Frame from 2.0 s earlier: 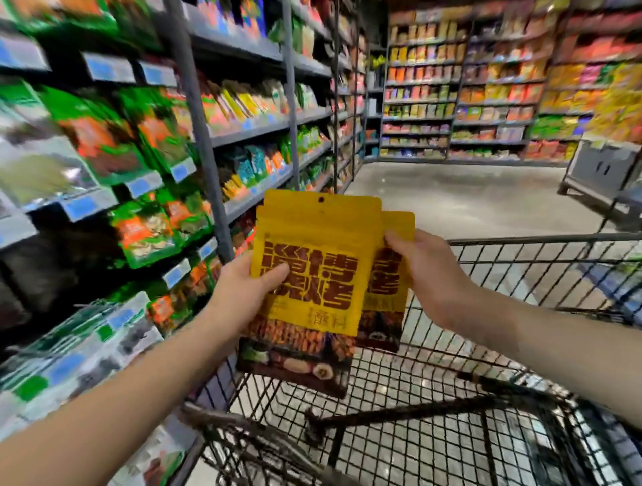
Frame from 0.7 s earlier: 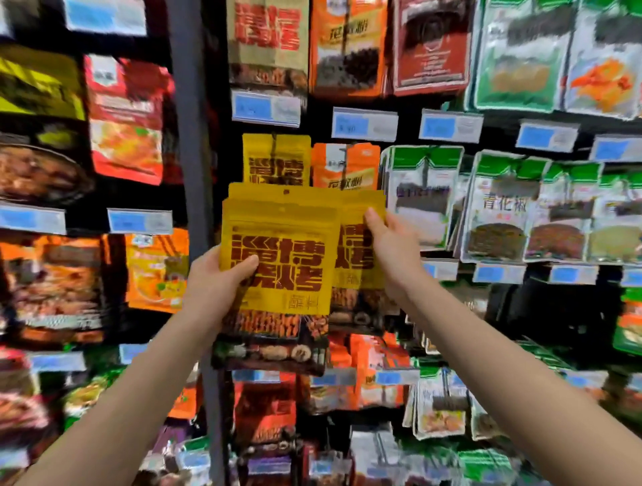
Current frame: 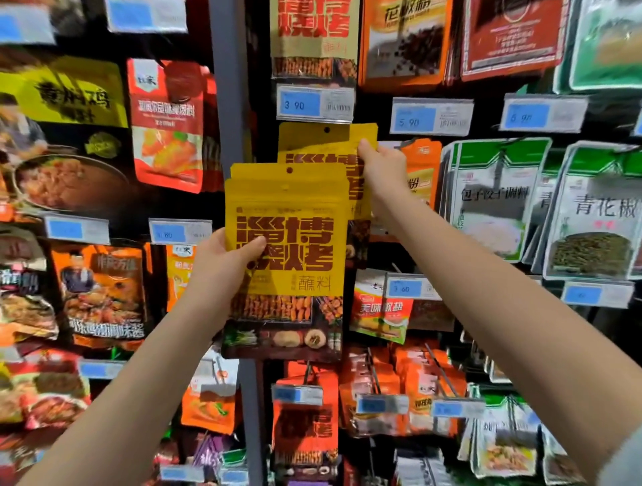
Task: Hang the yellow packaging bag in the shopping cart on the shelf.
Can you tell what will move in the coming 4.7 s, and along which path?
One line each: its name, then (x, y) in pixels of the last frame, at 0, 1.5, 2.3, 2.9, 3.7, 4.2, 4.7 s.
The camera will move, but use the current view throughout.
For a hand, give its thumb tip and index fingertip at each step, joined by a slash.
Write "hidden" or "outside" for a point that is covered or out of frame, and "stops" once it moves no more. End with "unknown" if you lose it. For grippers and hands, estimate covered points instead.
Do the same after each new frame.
yellow barbecue seasoning bag: (285, 271) (294, 255) (257, 245) (261, 242) (275, 241) (267, 232) (270, 231)
yellow barbecue seasoning bag: (336, 185) (350, 185) hidden hidden hidden hidden hidden
yellow barbecue seasoning bag: (289, 251) (304, 236) (331, 201) (327, 194) (334, 197) (334, 203) (332, 198)
left hand: (263, 233)/(262, 228) (267, 226)/(266, 221) (229, 221)/(229, 212) (231, 212)/(232, 207) (248, 210)/(251, 203) (240, 202)/(242, 195) (242, 200)/(245, 194)
right hand: (358, 143)/(355, 158) (340, 207)/(327, 214) (360, 170)/(346, 181) (349, 167)/(359, 174) (334, 173)/(326, 182) (356, 153)/(351, 163) (353, 151)/(352, 160)

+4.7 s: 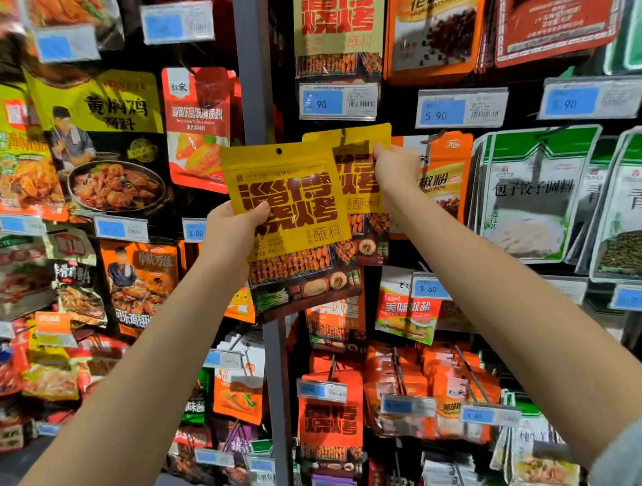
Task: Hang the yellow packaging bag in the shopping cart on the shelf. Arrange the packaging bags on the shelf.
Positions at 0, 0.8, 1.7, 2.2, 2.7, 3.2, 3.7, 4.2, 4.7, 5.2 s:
yellow barbecue seasoning bag: (293, 230) (323, 230) (344, 196) (343, 190) stops
left hand: (266, 200)/(269, 194) (285, 188)/(300, 198) (308, 159)/(320, 173) (342, 218)/(321, 187) (341, 214)/(325, 192) (335, 205)/(314, 193) (322, 208)/(301, 186) (321, 209)/(302, 186) (324, 210)/(287, 179) (330, 211)/(299, 182)
right hand: (377, 147)/(376, 157) (360, 174)/(349, 195) (383, 150)/(385, 166) (357, 205)/(373, 169) (363, 203)/(377, 173) (364, 200)/(393, 171) (363, 208)/(394, 171) (360, 210)/(392, 170) (366, 207)/(394, 173) (368, 204)/(394, 169)

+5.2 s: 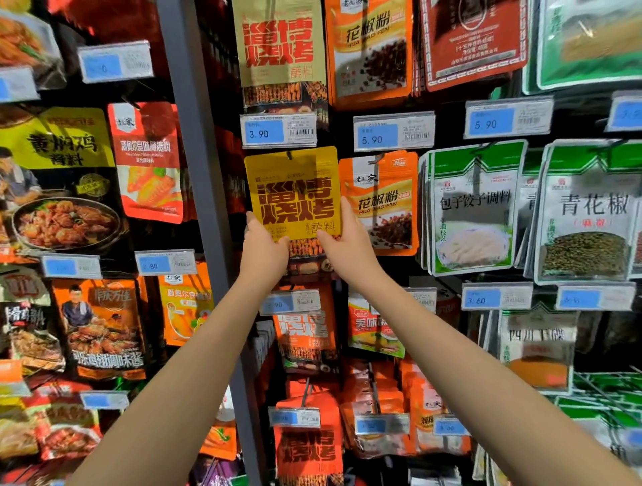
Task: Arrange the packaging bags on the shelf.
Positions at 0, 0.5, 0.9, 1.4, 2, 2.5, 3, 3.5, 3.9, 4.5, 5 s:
green and white dumpling seasoning bag: (475, 207) (475, 207) (475, 207) (475, 207) (475, 207) (474, 208) (484, 206) (500, 206) stops
green peppercorn bag: (589, 211) (589, 211) (589, 211) (589, 211) (589, 211) (589, 211) (589, 211) (589, 211) (571, 213) (595, 209) (583, 214)
left hand: (285, 234)/(254, 207) (377, 231)/(366, 207) (377, 222)/(360, 213) (371, 221)/(351, 204) (382, 226)/(350, 204) (456, 223)/(428, 200) (460, 224)/(440, 197) (510, 234)/(494, 195) (570, 237)/(529, 206) (598, 236)/(557, 203) (591, 246)/(543, 219)
right hand: (318, 226)/(343, 190) (391, 226)/(404, 202) (394, 221)/(417, 193) (401, 217)/(410, 197) (427, 219)/(431, 197) (495, 212)/(527, 188) (504, 211)/(531, 191) (598, 208)/(620, 185) (598, 215)/(632, 204) (633, 219)/outside (622, 226)/outside

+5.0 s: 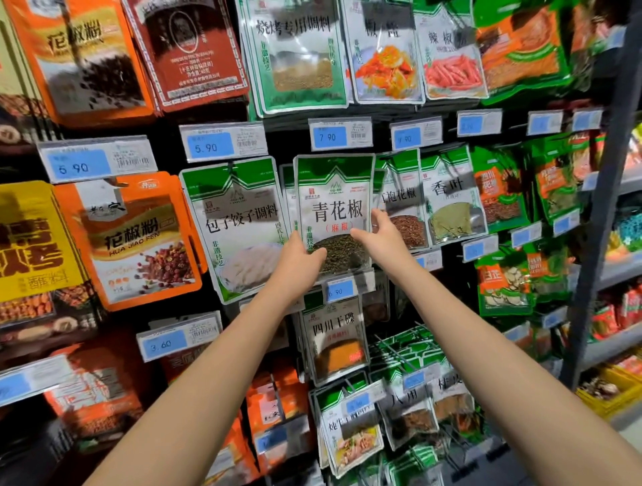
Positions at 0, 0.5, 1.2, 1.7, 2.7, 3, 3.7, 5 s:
green peppercorn bag: (336, 217) (337, 210) (333, 211) (333, 212) (322, 210) (318, 210) (324, 211) hidden
green peppercorn bag: hidden (401, 221) (401, 221) (401, 221) (385, 228) (382, 227) (377, 226) (340, 213)
left hand: (326, 247)/(300, 228) (315, 229)/(310, 234) (307, 213)/(304, 232) (300, 210)/(301, 234) (284, 214)/(282, 226) (279, 211)/(283, 229) (306, 224)/(290, 200) (305, 174)/(300, 193)
right hand: (349, 226)/(372, 204) (356, 217)/(371, 191) (347, 219)/(362, 192) (370, 217)/(377, 196) (395, 183)/(396, 190) (397, 185)/(398, 189) (382, 180)/(382, 180) (372, 164)/(369, 173)

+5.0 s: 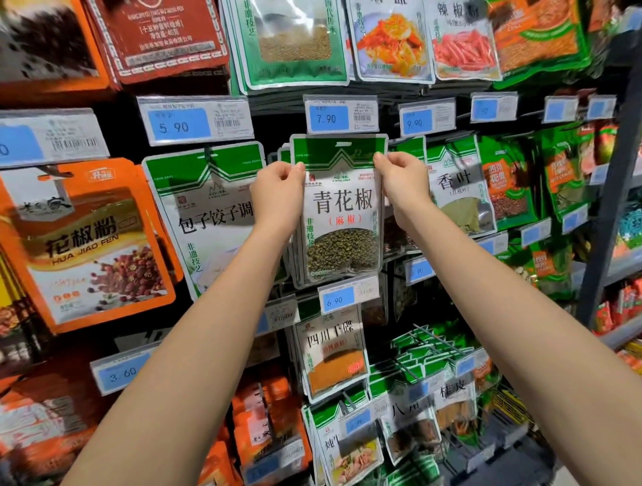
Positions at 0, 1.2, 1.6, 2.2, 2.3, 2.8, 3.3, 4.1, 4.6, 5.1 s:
green peppercorn bag: (340, 209) (331, 210) (323, 222) stops
red peppercorn bag: (408, 168) (408, 168) (408, 168) (389, 195) (390, 195) (403, 197) (405, 198) (397, 200) stops
bay leaf bag: (460, 187) (460, 187) (460, 187) (460, 187) (460, 187) (460, 187) (460, 187) (458, 191) (448, 202) (454, 197)
left hand: (298, 164)/(293, 186) (312, 216)/(271, 173) (384, 249)/(389, 219) (389, 228)/(362, 204) (388, 227)/(360, 211) (398, 232)/(362, 214) (400, 233)/(362, 206) (460, 209)/(438, 204) unknown
right hand: (376, 153)/(372, 163) (349, 200)/(370, 170) (419, 207)/(432, 182) (418, 209)/(435, 189) (417, 208)/(434, 190) (426, 206)/(433, 193) (426, 210)/(432, 199) (480, 188)/(496, 177) (477, 190)/(479, 189) (484, 187)/(487, 182)

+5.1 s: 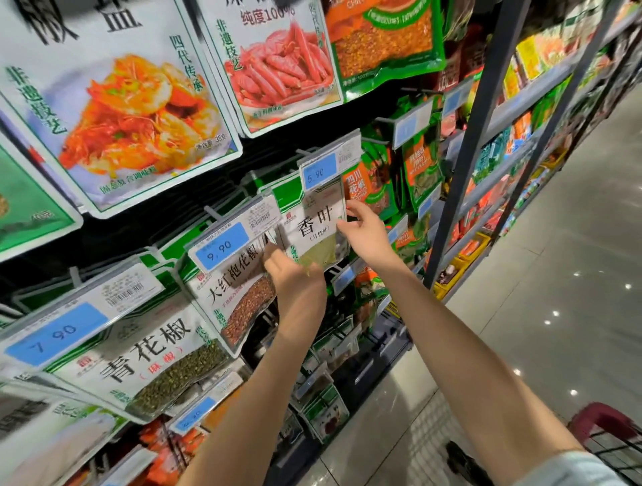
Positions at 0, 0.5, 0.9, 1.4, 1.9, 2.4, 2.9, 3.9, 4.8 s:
green and orange angelica root bag: (375, 272) (375, 272) (375, 272) (375, 272) (375, 272) (375, 272) (375, 272) (379, 268) (370, 298)
left hand: (309, 263)/(278, 245) (362, 220)/(350, 208) (355, 203)/(358, 207) (362, 207)/(356, 196) (365, 214)/(350, 203) (342, 319)/(343, 302) (345, 322)/(341, 303) (368, 289)/(361, 276) (300, 346)/(299, 326)
right hand: (340, 217)/(345, 198) (376, 191)/(389, 170) (363, 184)/(385, 167) (376, 194)/(396, 173) (379, 194)/(396, 177) (373, 276)/(363, 283) (377, 303)/(382, 293) (379, 277)/(399, 249) (328, 313)/(322, 308)

